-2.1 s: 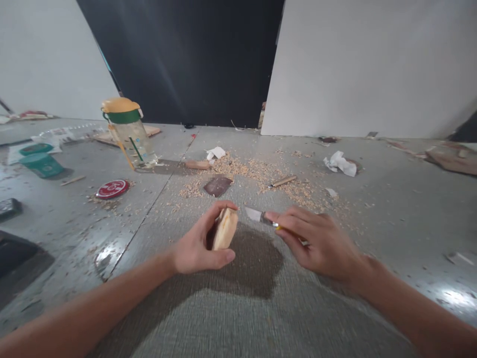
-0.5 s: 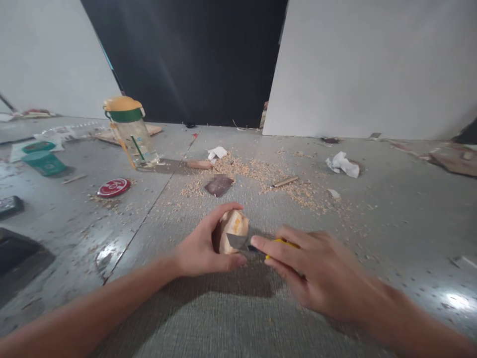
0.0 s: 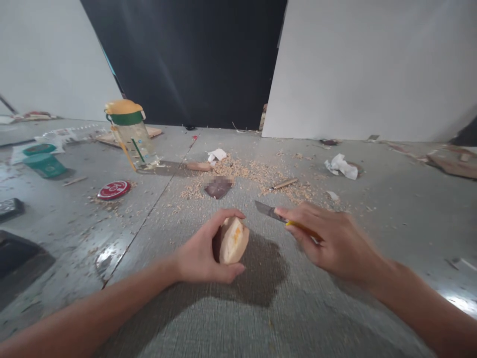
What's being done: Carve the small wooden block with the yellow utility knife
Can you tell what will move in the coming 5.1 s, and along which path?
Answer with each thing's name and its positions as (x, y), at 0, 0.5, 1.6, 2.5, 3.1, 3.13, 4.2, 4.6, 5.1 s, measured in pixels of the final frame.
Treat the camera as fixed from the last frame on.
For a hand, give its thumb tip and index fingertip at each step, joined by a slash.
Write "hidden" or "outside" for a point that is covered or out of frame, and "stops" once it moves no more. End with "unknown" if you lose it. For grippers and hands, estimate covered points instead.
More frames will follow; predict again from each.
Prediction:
yellow utility knife: (287, 222) (266, 256) (267, 254) (270, 247) (286, 216) (291, 212) (288, 220) (266, 258) (284, 219)
left hand: (241, 275)/(242, 220) (245, 270)/(242, 215) (247, 268)/(242, 216) (245, 267)/(241, 215) (242, 271)/(241, 220) (242, 271)/(240, 220) (241, 272)/(239, 220) (240, 269)/(240, 219) (237, 262)/(236, 217)
right hand: (288, 229)/(272, 216) (272, 268)/(250, 249) (271, 266)/(250, 249) (274, 258)/(254, 241) (288, 228)/(273, 214) (291, 223)/(277, 209) (289, 228)/(274, 217) (270, 266)/(250, 251) (281, 230)/(269, 217)

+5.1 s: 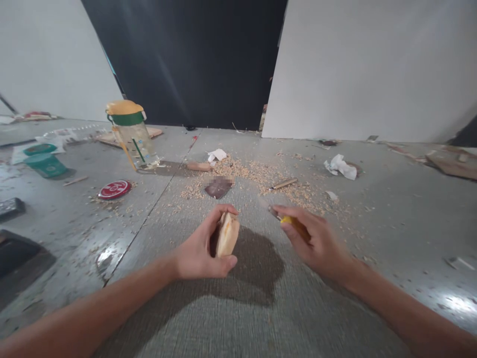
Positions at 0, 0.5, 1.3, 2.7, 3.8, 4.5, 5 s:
yellow utility knife: (284, 220) (261, 256) (274, 221) (256, 251) (255, 249) (258, 255) (260, 250)
left hand: (238, 262)/(236, 218) (245, 259)/(239, 212) (240, 263)/(239, 219) (250, 258)/(238, 220) (228, 258)/(244, 219) (229, 262)/(247, 217) (228, 259)/(242, 215)
right hand: (281, 231)/(268, 217) (265, 260)/(252, 247) (271, 231)/(269, 223) (250, 263)/(263, 263) (249, 256)/(263, 260) (253, 263)/(268, 266) (255, 258)/(267, 261)

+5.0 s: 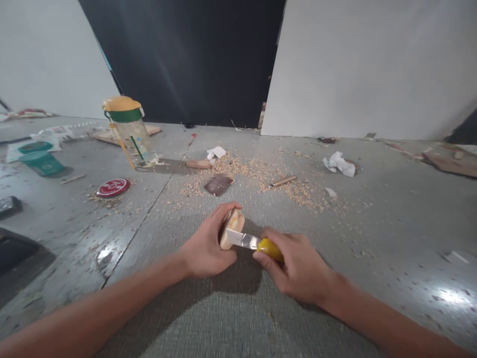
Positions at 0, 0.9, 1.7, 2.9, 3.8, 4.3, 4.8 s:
yellow utility knife: (259, 245) (259, 249) (267, 241) (259, 246) (256, 249) (259, 243) (275, 224)
left hand: (228, 254)/(242, 211) (228, 256)/(246, 213) (226, 258)/(245, 215) (227, 256)/(246, 215) (226, 257)/(246, 215) (229, 249)/(242, 210) (230, 241)/(234, 206)
right hand: (255, 252)/(267, 255) (253, 259)/(267, 261) (263, 247)/(272, 251) (254, 256)/(265, 257) (252, 258)/(268, 263) (254, 253)/(266, 258) (271, 230)/(284, 239)

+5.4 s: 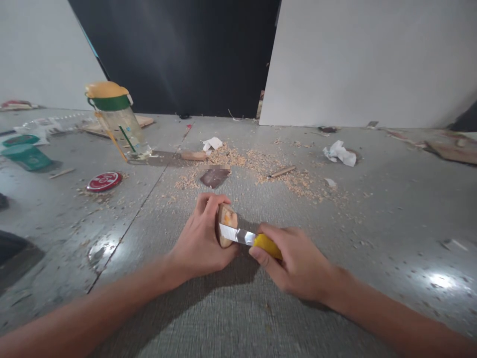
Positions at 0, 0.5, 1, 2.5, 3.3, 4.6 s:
yellow utility knife: (254, 240) (253, 241) (256, 234) (255, 236) (259, 235) (260, 231)
right hand: (250, 251)/(267, 255) (251, 251)/(266, 255) (258, 238)/(269, 242) (255, 245)/(265, 246) (258, 244)/(269, 248) (258, 242)/(271, 247)

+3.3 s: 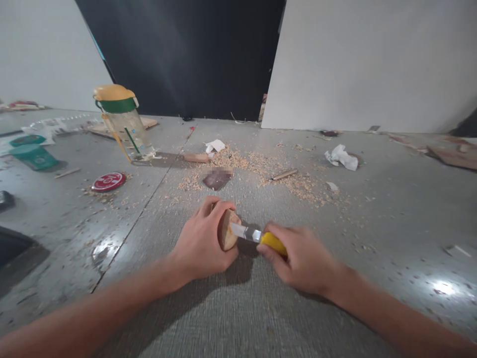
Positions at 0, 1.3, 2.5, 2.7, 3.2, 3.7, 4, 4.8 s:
yellow utility knife: (262, 238) (262, 233) (256, 249) (255, 247) (277, 217) (254, 250) (263, 233) (251, 254)
right hand: (261, 247)/(272, 251) (260, 245)/(273, 250) (256, 258)/(266, 259) (256, 256)/(265, 257) (274, 224)/(286, 232) (255, 258)/(263, 257) (264, 237)/(271, 239) (249, 263)/(259, 263)

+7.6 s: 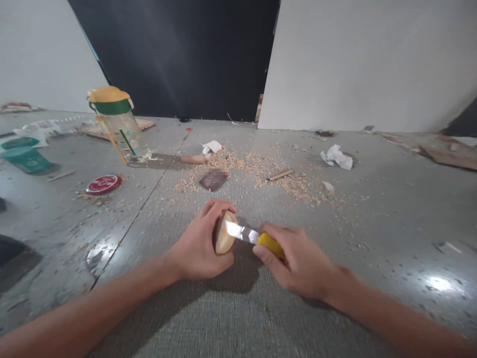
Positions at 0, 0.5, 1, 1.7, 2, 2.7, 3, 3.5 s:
small round wooden block: (226, 233) (225, 228) (222, 227) (225, 225) (214, 222) (220, 225) (217, 220) (224, 227)
yellow utility knife: (258, 239) (250, 249) (271, 214) (253, 241) (283, 200) (268, 216) (269, 211) (251, 239)
left hand: (225, 249)/(236, 215) (227, 249)/(234, 214) (229, 243)/(232, 212) (226, 244)/(232, 213) (230, 240)/(231, 207) (218, 228)/(242, 197) (221, 224)/(241, 204) (235, 237)/(243, 204)
right hand: (255, 249)/(268, 254) (248, 259)/(257, 258) (267, 224)/(278, 229) (249, 251)/(259, 251) (275, 206)/(288, 218) (257, 224)/(270, 230) (265, 215)/(271, 228) (248, 249)/(245, 249)

